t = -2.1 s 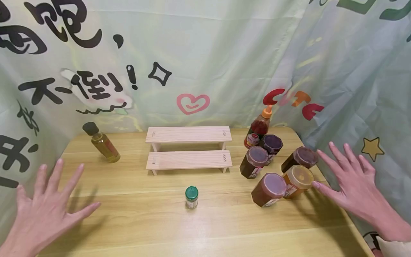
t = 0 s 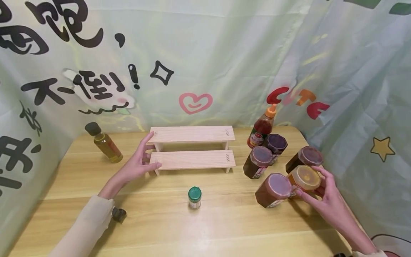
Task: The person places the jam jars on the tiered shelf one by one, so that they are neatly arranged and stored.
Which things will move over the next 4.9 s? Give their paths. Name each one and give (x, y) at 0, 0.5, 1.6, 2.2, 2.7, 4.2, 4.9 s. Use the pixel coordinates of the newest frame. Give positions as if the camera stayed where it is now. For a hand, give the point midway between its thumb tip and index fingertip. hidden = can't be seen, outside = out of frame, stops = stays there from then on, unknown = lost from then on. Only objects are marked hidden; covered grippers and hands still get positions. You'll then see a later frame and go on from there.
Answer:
orange jam jar: (302, 181) (304, 183) (317, 157) (293, 128) (251, 116) (180, 121) (180, 121)
right hand: (312, 180) (313, 181) (332, 152) (305, 121) (258, 107) (183, 114) (182, 114)

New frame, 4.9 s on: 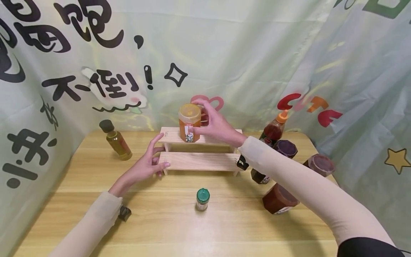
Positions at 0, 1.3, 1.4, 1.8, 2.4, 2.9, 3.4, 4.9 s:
red jam jar: (279, 199) (279, 199) (279, 199) (279, 199) (279, 199) (283, 196) (282, 198) (268, 163)
right hand: (193, 116) (269, 118) (275, 123) (293, 150) (296, 187) (290, 195) (288, 196) (275, 160)

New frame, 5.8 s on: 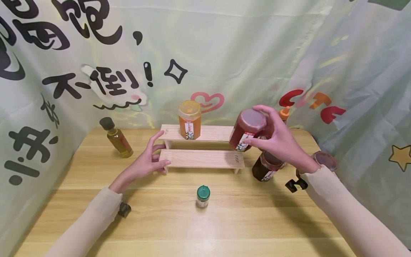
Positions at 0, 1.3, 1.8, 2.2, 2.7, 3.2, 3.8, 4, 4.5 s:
red jam jar: (247, 130) (226, 121) stops
right hand: (254, 124) (230, 116) (228, 115) (231, 114) (250, 115) (273, 132) (275, 156) (273, 161) (274, 163)

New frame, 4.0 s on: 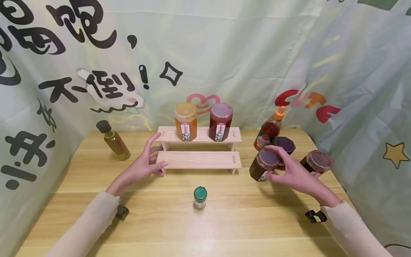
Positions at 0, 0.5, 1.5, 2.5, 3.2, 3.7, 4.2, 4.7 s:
dark brown jam jar: (264, 165) (264, 166) (258, 170) (221, 156) (186, 152) (179, 153) (175, 150) (172, 149)
right hand: (269, 161) (270, 162) (265, 166) (225, 152) (189, 148) (183, 149) (178, 147) (176, 146)

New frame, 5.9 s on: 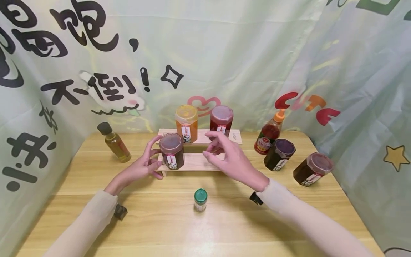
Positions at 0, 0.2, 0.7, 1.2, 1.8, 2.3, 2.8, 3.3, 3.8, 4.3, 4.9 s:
dark brown jam jar: (313, 169) (313, 169) (313, 169) (313, 169) (313, 169) (315, 169) (314, 170) (312, 174) (306, 178) (293, 176) (267, 167)
right hand: (208, 146) (223, 144) (268, 144) (312, 148) (329, 157) (323, 164) (322, 166) (320, 170) (314, 174) (301, 172) (272, 163)

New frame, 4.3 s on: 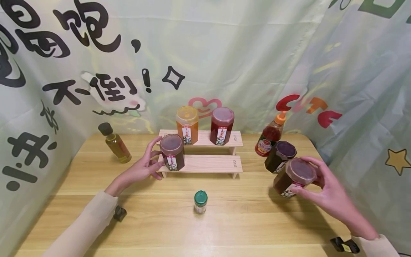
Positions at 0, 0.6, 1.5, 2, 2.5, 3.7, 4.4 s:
dark brown jam jar: (294, 178) (268, 169) (224, 160) (210, 157) (206, 155) (203, 152) (202, 152)
right hand: (302, 175) (273, 165) (226, 156) (212, 154) (209, 152) (206, 149) (219, 150)

